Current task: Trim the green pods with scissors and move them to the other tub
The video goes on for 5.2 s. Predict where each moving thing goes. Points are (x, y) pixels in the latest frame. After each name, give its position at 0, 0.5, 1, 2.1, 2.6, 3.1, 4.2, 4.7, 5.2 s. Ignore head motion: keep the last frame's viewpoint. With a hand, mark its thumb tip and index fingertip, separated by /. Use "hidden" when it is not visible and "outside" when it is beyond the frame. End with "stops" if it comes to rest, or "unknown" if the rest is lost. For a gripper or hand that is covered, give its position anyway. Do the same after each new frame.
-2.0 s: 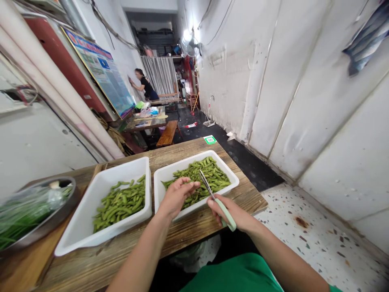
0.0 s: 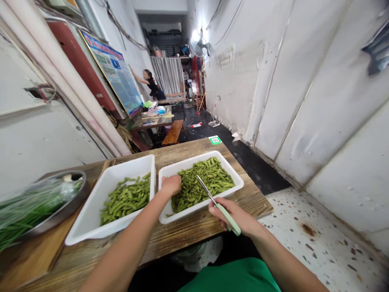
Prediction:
left hand: (180, 185)/(180, 186) (200, 186)/(202, 191) (201, 191)/(203, 196) (205, 188)/(200, 188) (151, 184)/(149, 180) (177, 188)/(180, 187) (181, 190)/(185, 190) (194, 181)/(191, 178) (200, 184)/(199, 183)

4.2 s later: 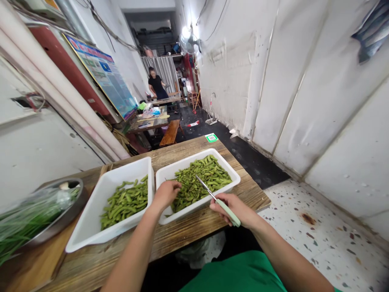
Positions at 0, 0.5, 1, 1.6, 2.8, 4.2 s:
left hand: (179, 190)/(182, 190) (190, 181)/(187, 178) (196, 183)/(195, 183) (189, 183)/(187, 182) (192, 186)/(193, 185) unknown
right hand: (209, 207)/(213, 208) (205, 208)/(209, 209) (202, 206)/(208, 211) (204, 208)/(208, 207) (203, 211)/(206, 207) (212, 197)/(213, 199)

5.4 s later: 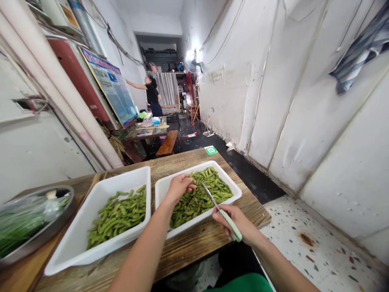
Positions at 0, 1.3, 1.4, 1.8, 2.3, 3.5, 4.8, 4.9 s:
scissors with pale green handles: (220, 211) (197, 173) (199, 168) (201, 170) (201, 171) (201, 176) (205, 190) (210, 198)
green bean pod: (191, 180) (176, 176) (176, 175) (177, 179) (182, 181) (184, 183) (187, 181) (191, 191)
left hand: (194, 178)/(194, 178) (179, 176)/(179, 173) (178, 178)/(180, 176) (177, 181)/(180, 181) (184, 181)/(186, 181) (187, 183)/(190, 185) (190, 182)/(191, 185) (195, 188)/(195, 192)
right hand: (212, 215)/(214, 215) (196, 179)/(199, 167) (199, 175)/(201, 166) (202, 175)/(203, 167) (203, 175)/(204, 168) (202, 179)/(202, 174) (201, 198)/(204, 196) (206, 206)/(212, 206)

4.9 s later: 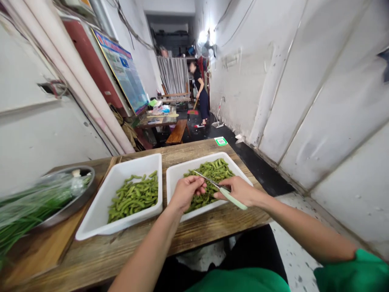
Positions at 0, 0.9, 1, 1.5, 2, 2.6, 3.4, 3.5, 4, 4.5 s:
scissors with pale green handles: (220, 189) (225, 203) (224, 204) (230, 203) (230, 205) (228, 205) (228, 204) (228, 204) (231, 200) (228, 205)
green bean pod: (201, 180) (206, 185) (207, 186) (180, 183) hidden hidden hidden hidden hidden hidden
green bean pod: hidden hidden hidden hidden hidden (200, 181) (207, 184) (207, 185) (208, 185) (201, 182)
left hand: (205, 178)/(205, 182) (207, 182)/(203, 185) (208, 183)/(204, 187) (181, 181)/(179, 180) (183, 195)/(186, 197) (201, 182)/(204, 177) (210, 184)/(209, 183) (211, 185)/(210, 184) (212, 186)/(212, 184) (204, 178)/(199, 179)
right hand: (216, 196)/(222, 197) (216, 214)/(220, 214) (216, 212)/(220, 213) (221, 206)/(224, 211) (223, 213)/(224, 211) (221, 212)/(223, 211) (222, 212)/(224, 205) (222, 212)/(224, 207) (224, 208)/(226, 207) (220, 206)/(222, 215)

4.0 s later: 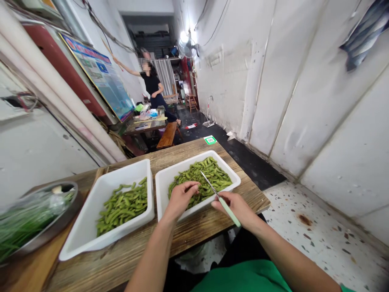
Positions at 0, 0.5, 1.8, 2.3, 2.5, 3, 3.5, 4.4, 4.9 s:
left hand: (200, 187)/(201, 185) (191, 180)/(187, 181) (189, 189)/(190, 195) (196, 185)/(196, 185) (200, 187)/(201, 189) (193, 181)/(191, 182) (204, 186)/(200, 188) (188, 191)/(189, 192) (201, 189)/(199, 186)
right hand: (212, 207)/(216, 206) (207, 206)/(211, 214) (213, 207)/(213, 213) (210, 210)/(213, 213) (209, 211)/(214, 215) (213, 201)/(213, 212) stops

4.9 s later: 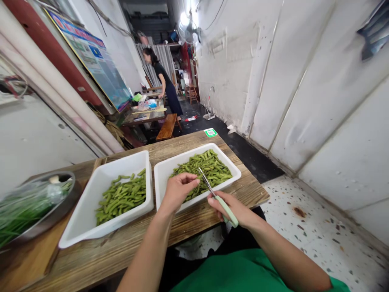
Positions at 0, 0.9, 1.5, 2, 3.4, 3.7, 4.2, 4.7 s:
scissors with pale green handles: (217, 197) (214, 199) (211, 199) (210, 203) (219, 197) (216, 194) (212, 195) (216, 194)
green bean pod: (198, 179) (191, 181) (191, 181) (194, 187) hidden hidden hidden hidden
green bean pod: hidden hidden hidden hidden (188, 178) (193, 178) (196, 180) (192, 179)
left hand: (200, 181)/(198, 178) (193, 183)/(193, 177) (194, 181)/(193, 180) (198, 184)/(197, 190) (188, 176)/(190, 176) (193, 176)/(194, 176) (197, 178)/(197, 179) (196, 178)/(193, 177)
right hand: (208, 203)/(209, 204) (204, 206)/(207, 205) (205, 207)/(206, 201) (203, 209)/(207, 211) (211, 198)/(209, 202) (208, 197)/(207, 201) (201, 203)/(207, 207) (208, 201)/(210, 202)

